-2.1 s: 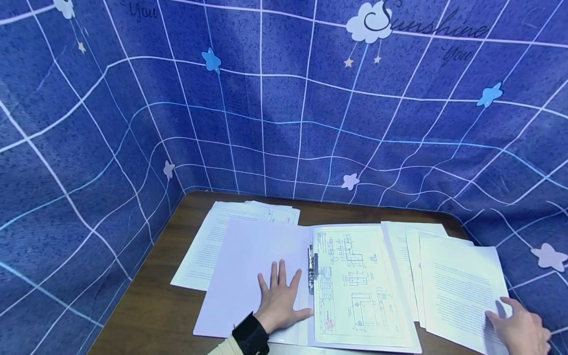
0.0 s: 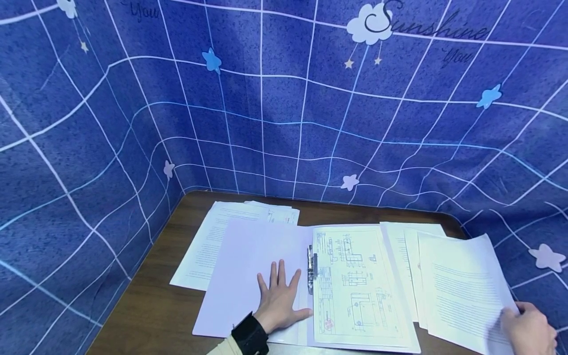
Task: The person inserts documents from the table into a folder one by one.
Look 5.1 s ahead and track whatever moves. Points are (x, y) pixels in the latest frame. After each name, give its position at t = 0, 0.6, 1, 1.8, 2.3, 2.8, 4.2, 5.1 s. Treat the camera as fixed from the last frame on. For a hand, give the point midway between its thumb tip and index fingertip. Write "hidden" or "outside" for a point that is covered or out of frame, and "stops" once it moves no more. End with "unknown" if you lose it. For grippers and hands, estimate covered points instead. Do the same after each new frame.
white sheet of printed text: (467, 291) (479, 278) (489, 262) (470, 257) (435, 254) (414, 256) (368, 269) (356, 273)
right hand: (509, 310) (532, 289) (553, 279) (532, 274) (489, 268) (462, 265) (407, 267) (393, 274)

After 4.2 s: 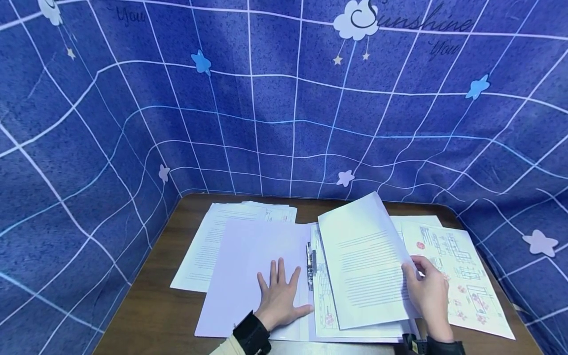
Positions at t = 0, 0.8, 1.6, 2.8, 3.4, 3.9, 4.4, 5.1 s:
white sheet of printed text: (366, 263) (353, 268) (349, 273) (351, 277) stops
right hand: (403, 260) (390, 267) (386, 271) (387, 275) (386, 278) (386, 280) (387, 280) (398, 268)

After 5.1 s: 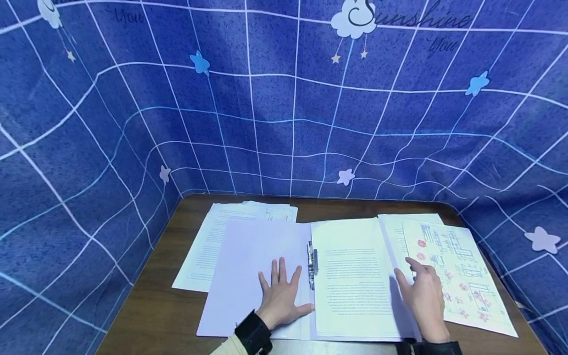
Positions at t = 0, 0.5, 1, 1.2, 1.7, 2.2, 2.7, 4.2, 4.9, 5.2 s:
right hand: (399, 266) (423, 260) (456, 261) (465, 263) (483, 268) (495, 272) (493, 273) (468, 287) stops

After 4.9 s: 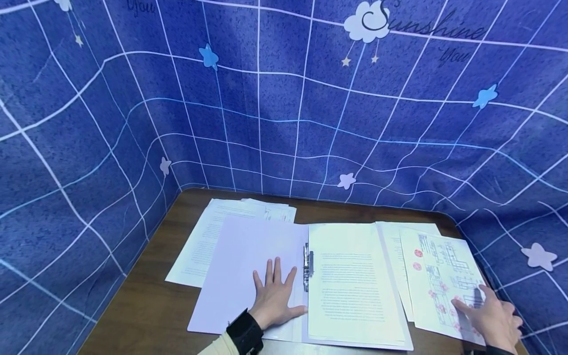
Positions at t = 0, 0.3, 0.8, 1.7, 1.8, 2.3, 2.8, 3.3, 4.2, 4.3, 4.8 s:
technical drawing sheet with red stamps: (447, 284) (447, 284) (447, 284) (445, 285) (445, 285) (444, 285) (444, 285) (444, 285) (452, 275) (454, 272) (466, 261)
right hand: (464, 297) (464, 298) (473, 300) (481, 309) (481, 309) (481, 309) (483, 308) (485, 307) (499, 289) (501, 286) (521, 276)

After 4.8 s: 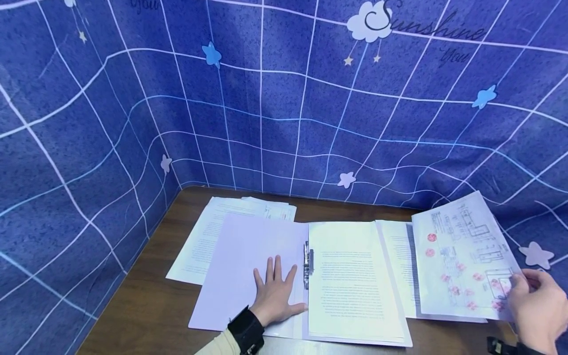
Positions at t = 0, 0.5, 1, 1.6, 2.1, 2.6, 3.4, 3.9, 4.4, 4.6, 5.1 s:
technical drawing sheet with red stamps: (464, 259) (471, 254) (460, 252) (438, 248) (418, 248) (392, 254) (364, 263) (356, 265) (350, 270) stops
right hand: (518, 274) (532, 272) (520, 270) (493, 264) (470, 261) (436, 261) (402, 265) (392, 268) (387, 271) (386, 273) (385, 277)

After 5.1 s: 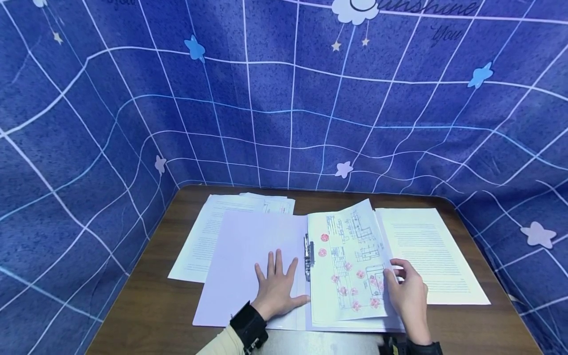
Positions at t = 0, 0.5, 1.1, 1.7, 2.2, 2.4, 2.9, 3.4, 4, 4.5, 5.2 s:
right hand: (385, 266) (385, 269) (384, 272) (383, 272) (378, 278) (377, 278) (377, 279) (377, 278) (396, 262) (433, 252) (465, 257)

